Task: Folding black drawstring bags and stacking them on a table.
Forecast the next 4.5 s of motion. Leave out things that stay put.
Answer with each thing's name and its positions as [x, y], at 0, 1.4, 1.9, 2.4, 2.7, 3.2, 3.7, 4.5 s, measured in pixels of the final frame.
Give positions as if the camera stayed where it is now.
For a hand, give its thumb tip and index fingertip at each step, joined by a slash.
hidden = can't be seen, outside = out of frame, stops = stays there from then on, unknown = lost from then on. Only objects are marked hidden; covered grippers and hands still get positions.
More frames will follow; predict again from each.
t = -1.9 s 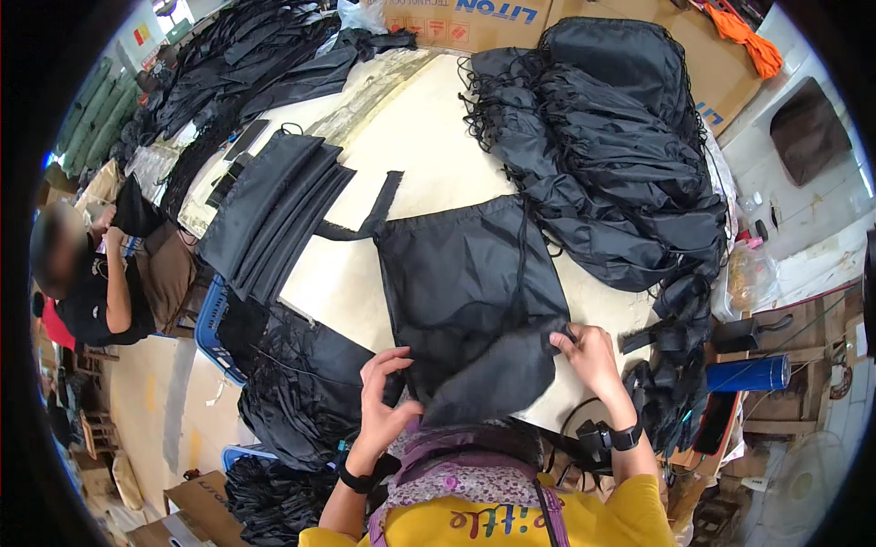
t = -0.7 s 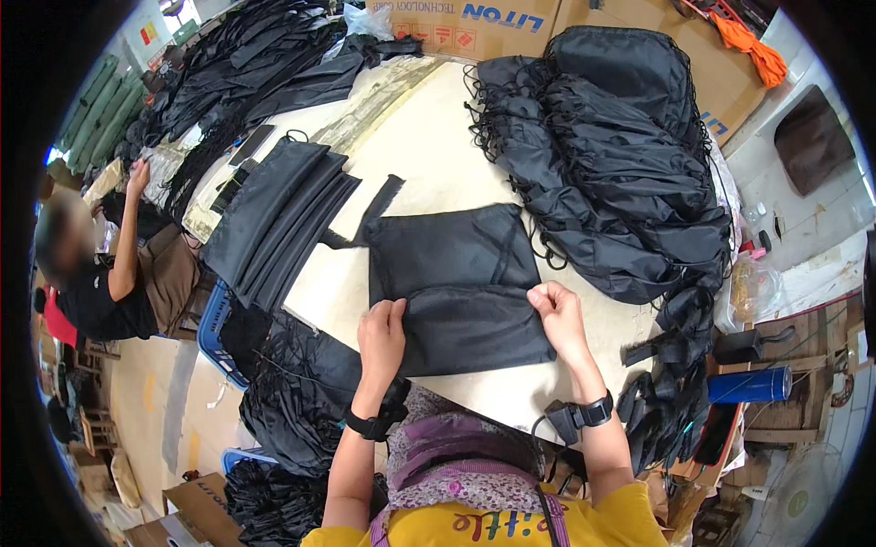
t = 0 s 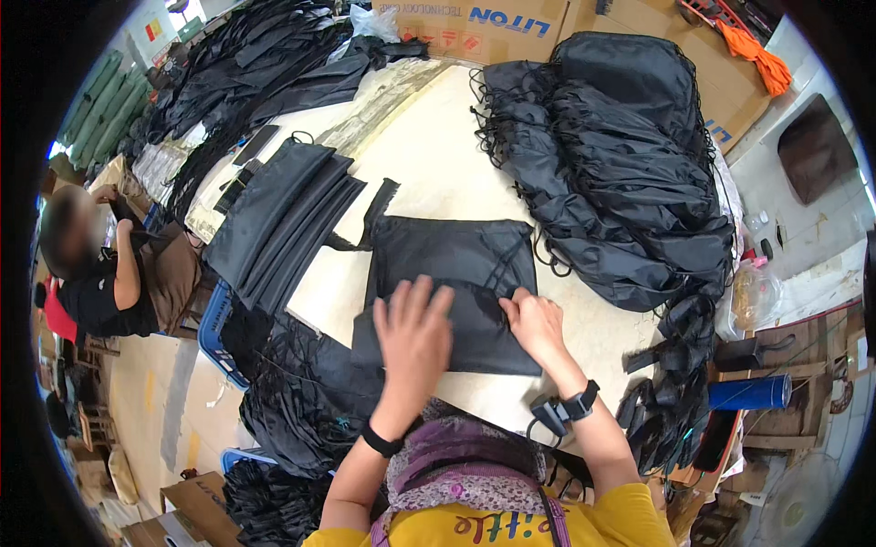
black drawstring bag: [452, 294] [429, 344] [426, 346] [437, 345] [442, 352] stops
left hand: [450, 320]/[443, 290] [440, 368]/[440, 342] [374, 298]/[379, 308] [434, 343]/[416, 292] unknown
right hand: [504, 301]/[519, 307] [471, 416]/[465, 411] [477, 415]/[470, 408] [479, 419]/[469, 405] [520, 377]/[500, 343] [502, 375]/[498, 337] [502, 362]/[500, 339] [529, 356]/[529, 330]

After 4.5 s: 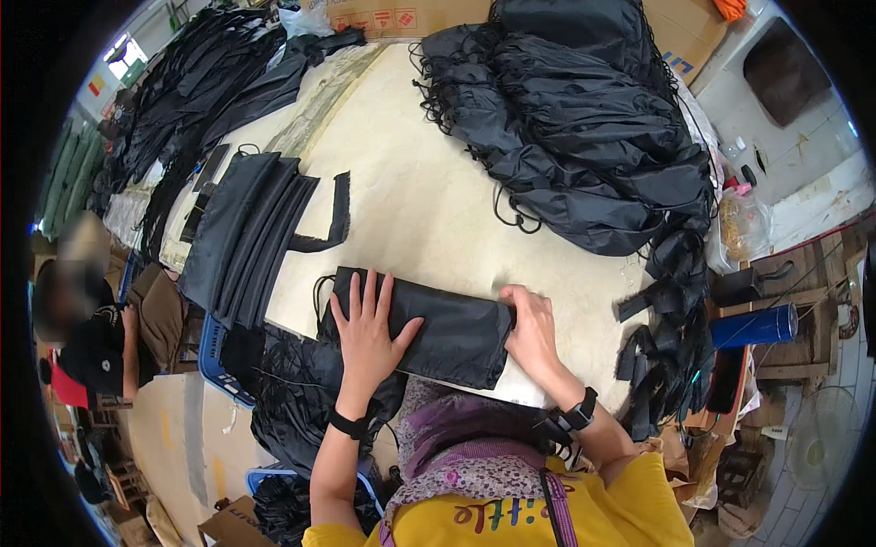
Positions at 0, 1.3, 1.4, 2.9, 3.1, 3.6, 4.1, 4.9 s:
black drawstring bag: [424, 328] [401, 288] [399, 278] [315, 251] [321, 243] [312, 255] stops
black fabric strip: [335, 237] [312, 248] [318, 248] [378, 259] stops
left hand: [417, 319]/[387, 275] [320, 259]/[313, 236] [322, 259]/[316, 237] [340, 300]/[322, 269] [340, 305]/[318, 273] [377, 339]/[364, 313] [375, 346]/[365, 320] [399, 343]/[392, 322]
right hand: [515, 320]/[509, 294] [409, 262]/[396, 248] [406, 248]/[394, 235] [505, 54]/[496, 52] [574, 42]/[570, 38] [557, 85]/[561, 82] [562, 91]/[562, 92] [597, 6]/[598, 14]

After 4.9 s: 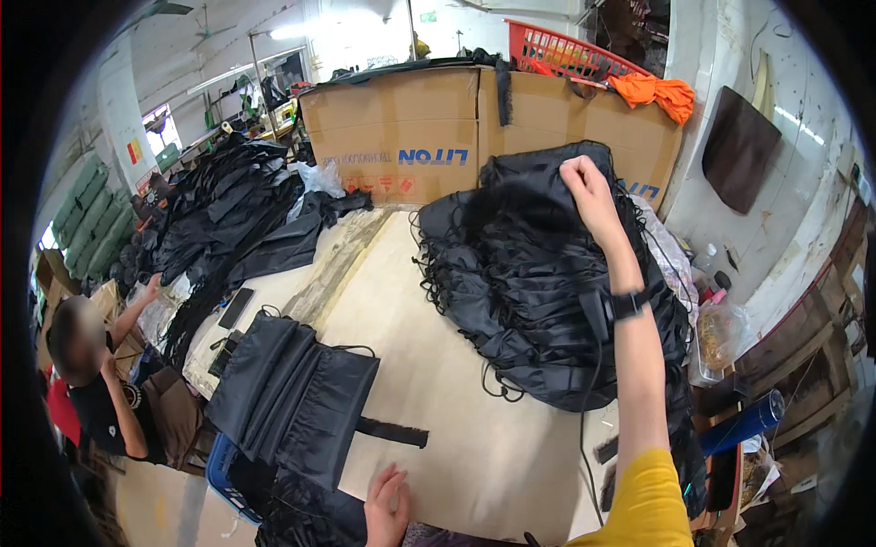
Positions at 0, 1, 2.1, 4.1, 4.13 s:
black drawstring bag: [537, 194] [464, 450] [480, 463] [458, 445] [458, 445]
left hand: [405, 490]/[399, 473] [443, 457]/[441, 449] [431, 437]/[414, 407] [405, 465]/[401, 470] [407, 466]/[401, 470]
right hand: [560, 176]/[563, 182] [492, 523]/[495, 511] [546, 506]/[537, 482] [523, 459]/[531, 440] [517, 459]/[525, 436]

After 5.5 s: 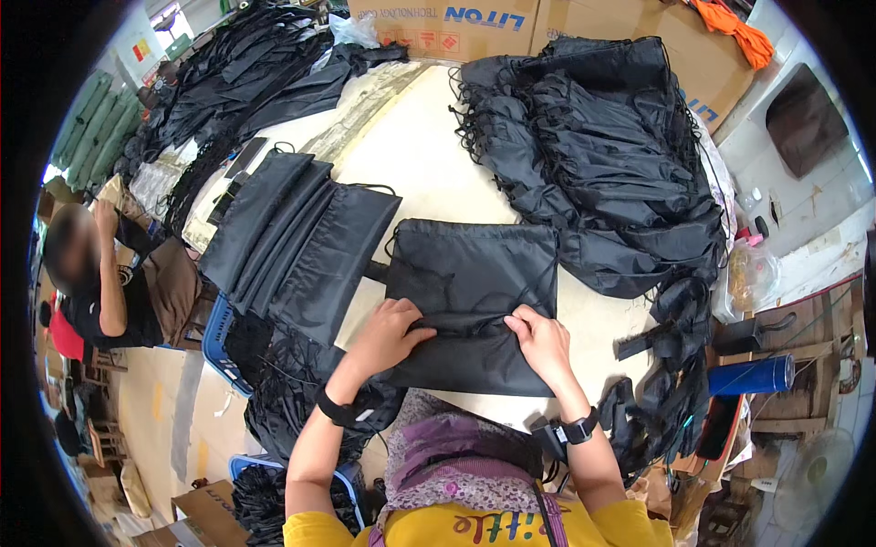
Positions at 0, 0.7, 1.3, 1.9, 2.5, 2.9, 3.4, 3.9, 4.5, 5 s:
black drawstring bag: [469, 306] [473, 306] [471, 304] [473, 307] [463, 340] [471, 350] [470, 353] [477, 369] [346, 237] [335, 249]
left hand: [431, 331]/[419, 317] [453, 318]/[453, 293] [442, 309]/[435, 301] [487, 356]/[474, 315] [483, 368]/[479, 342] [456, 438]/[460, 404] [466, 352]/[452, 307] [472, 364]/[468, 314] [330, 270]/[309, 218] [350, 273]/[340, 245]
right hand: [509, 318]/[515, 324] [512, 312]/[527, 324] [471, 352]/[470, 314] [541, 251]/[545, 227] [520, 398]/[513, 391] [521, 405]/[520, 401] [507, 417]/[506, 398] [493, 340]/[496, 312] [360, 224]/[361, 217] [361, 217]/[368, 187]

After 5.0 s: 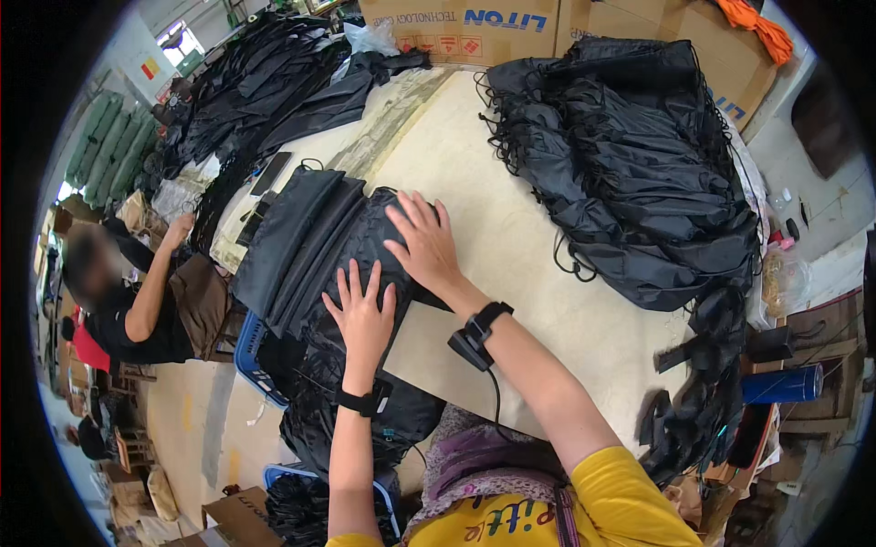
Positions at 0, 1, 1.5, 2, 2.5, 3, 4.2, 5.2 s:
black drawstring bag: [635, 66] [640, 63] [693, 50] [700, 73] [712, 142] [472, 299] [525, 347] [528, 344]
left hand: [389, 290]/[376, 262] [411, 316]/[382, 268] [468, 334]/[461, 292] [600, 346]/[578, 263] [584, 326]/[521, 254] [325, 351]/[307, 321] [424, 330]/[411, 316] [503, 371]/[494, 312]
right hand: [398, 234]/[403, 203] [664, 71]/[659, 64] unknown

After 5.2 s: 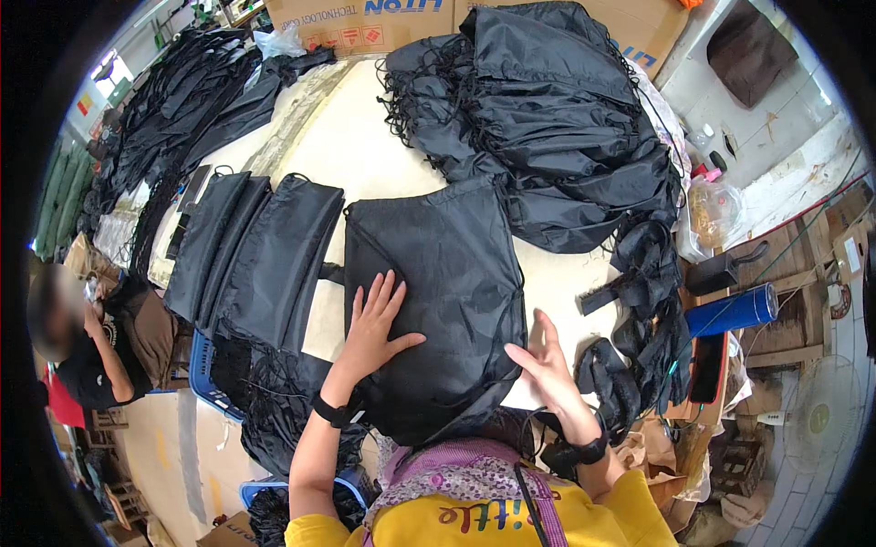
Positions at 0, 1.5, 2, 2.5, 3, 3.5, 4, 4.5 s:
left hand: [422, 341]/[402, 284] [319, 385]/[312, 370] [334, 370]/[340, 332] [365, 371]/[376, 335] [348, 388]/[370, 359] [356, 376]/[350, 364] [364, 337]/[360, 344] [382, 328]/[355, 305]
right hand: [512, 348]/[535, 315] [531, 388]/[505, 383] [529, 387]/[498, 355] [524, 390]/[489, 353] [500, 386]/[459, 369] [513, 360]/[518, 348] [481, 315]/[490, 316] [476, 314]/[490, 319]

